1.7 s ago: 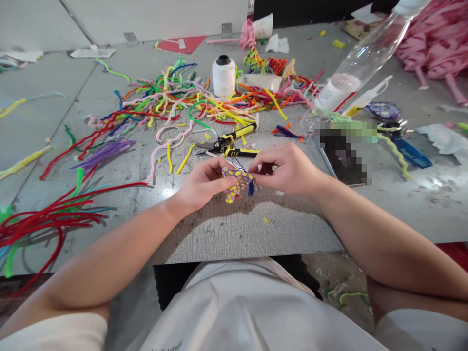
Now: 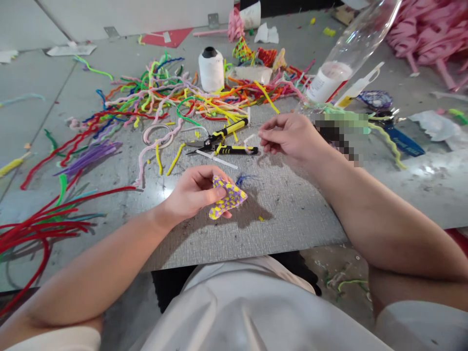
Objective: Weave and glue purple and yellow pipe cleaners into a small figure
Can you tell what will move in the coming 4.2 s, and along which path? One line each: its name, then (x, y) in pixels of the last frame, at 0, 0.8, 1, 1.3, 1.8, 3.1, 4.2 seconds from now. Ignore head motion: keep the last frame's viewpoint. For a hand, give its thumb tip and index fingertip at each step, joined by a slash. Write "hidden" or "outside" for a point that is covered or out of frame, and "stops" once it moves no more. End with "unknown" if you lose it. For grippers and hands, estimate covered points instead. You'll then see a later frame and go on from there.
dark blue tassel: (244, 180) (242, 196) (242, 200) (241, 206) (250, 177) hidden (280, 126)
short white paper strip: (250, 137) (235, 159) stops
left hand: (231, 194)/(227, 188) (228, 200)/(228, 192) (223, 197)/(225, 190) (226, 194)/(223, 188) (226, 192)/(223, 185) (231, 197)/(227, 188) (235, 207)/(232, 200)
right hand: (252, 132)/(262, 133) (240, 163)/(237, 165) (236, 195)/(228, 188) (237, 193)/(230, 187) (257, 171)/(264, 170) (247, 120)/(246, 114) (259, 98)/(254, 101)

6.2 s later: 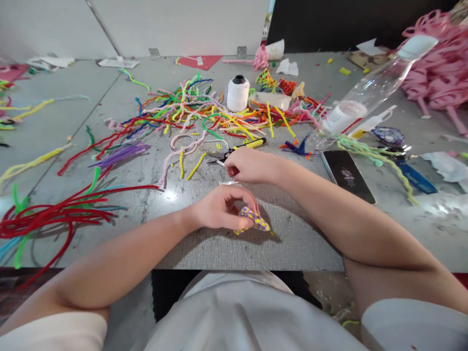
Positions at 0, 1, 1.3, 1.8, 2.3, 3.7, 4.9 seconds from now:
purple and yellow woven pipe cleaner figure: (254, 221) (255, 227) (255, 227) (255, 227) (256, 226) (256, 228) (258, 230)
white paper strip: (222, 164) (228, 168) (228, 169) (232, 172) (236, 174) (241, 145) (176, 148)
left hand: (255, 227)/(253, 218) (254, 234)/(253, 223) (255, 236)/(254, 224) (256, 237)/(256, 226) (255, 236)/(257, 226) (258, 238)/(259, 227) (260, 239)/(260, 230)
right hand: (239, 175)/(234, 179) (236, 179)/(239, 174) (234, 180)/(236, 177) (240, 178)/(240, 183) (245, 183)/(241, 182) (234, 132)/(247, 130) (177, 145)/(172, 145)

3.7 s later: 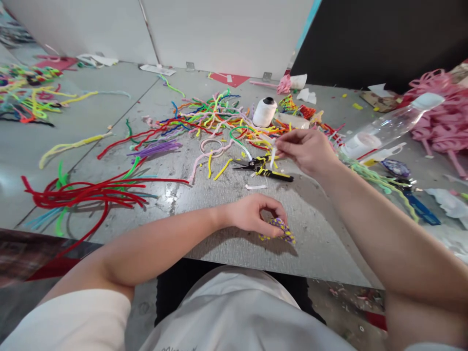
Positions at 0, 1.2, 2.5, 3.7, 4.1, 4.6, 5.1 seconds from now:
purple and yellow woven pipe cleaner figure: (282, 230) (282, 233) (276, 198) (289, 213) (287, 214) stops
white paper strip: (273, 156) (204, 150) (199, 132) stops
left hand: (284, 239)/(283, 230) (284, 241)/(283, 233) (279, 200)/(270, 195) (287, 221)/(288, 211) (285, 221)/(286, 212) stops
right hand: (268, 143)/(278, 143) (205, 147)/(200, 147) (300, 193)/(292, 198) (291, 219)/(295, 217) (290, 221)/(293, 215) stops

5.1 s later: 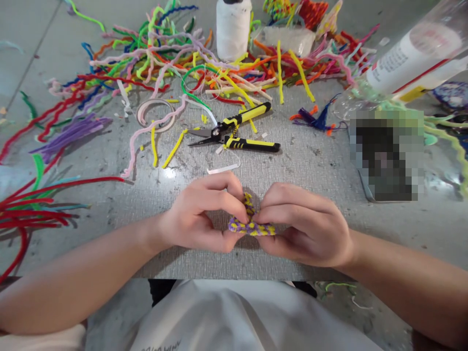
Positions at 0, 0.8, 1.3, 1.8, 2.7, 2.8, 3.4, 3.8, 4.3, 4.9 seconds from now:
purple and yellow woven pipe cleaner figure: (251, 225) (252, 225) (254, 222) (252, 216) (252, 238) (251, 239) (253, 243) (253, 243) (252, 244) (252, 248)
left hand: (249, 231)/(245, 226) (249, 232)/(248, 224) (252, 233)/(248, 220) (253, 223)/(242, 217) (247, 243)/(243, 236) (246, 241)/(243, 236) (244, 241)/(244, 245) (245, 241)/(244, 246) (245, 242)/(243, 248) (242, 243)/(246, 249)
right hand: (256, 231)/(255, 228) (256, 229)/(257, 231) (254, 228)/(258, 226) (245, 238)/(258, 220) (254, 249)/(254, 240) (256, 248)/(254, 240) (259, 251)/(255, 241) (262, 253)/(254, 242) (261, 255)/(252, 244) (261, 258)/(254, 247)

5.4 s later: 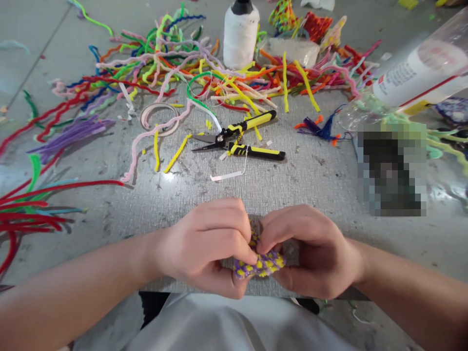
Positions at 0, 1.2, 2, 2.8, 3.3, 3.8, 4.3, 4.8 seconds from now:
left hand: (248, 261)/(253, 269) (253, 252)/(253, 255) (254, 258)/(252, 262) (255, 258)/(251, 260) (254, 255)/(253, 260) (256, 260)/(251, 261) (254, 260)/(251, 262) (254, 258)/(254, 264)
right hand: (268, 274)/(261, 264) (261, 273)/(263, 253) (270, 272)/(264, 260) stops

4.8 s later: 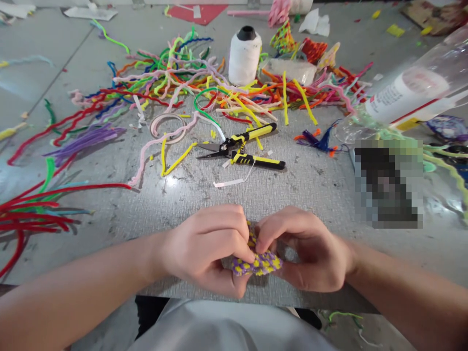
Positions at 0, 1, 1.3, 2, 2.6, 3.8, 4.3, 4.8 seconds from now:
purple and yellow woven pipe cleaner figure: (257, 262) (256, 240) (256, 240) (261, 231) (260, 231) (264, 225) (256, 218) (245, 215)
left hand: (254, 263)/(255, 267) (253, 249)/(247, 242) (252, 248)/(247, 241) (249, 241)/(252, 227) (248, 231)/(251, 229) (258, 240)/(259, 223) (253, 228)/(257, 218) (246, 218)/(241, 212)
right hand: (272, 276)/(262, 262) (260, 257)/(262, 243) (259, 256)/(260, 244) (266, 248)/(268, 235) (262, 244)/(265, 235) (263, 237)/(264, 232) (257, 233)/(258, 222) (249, 232)/(248, 208)

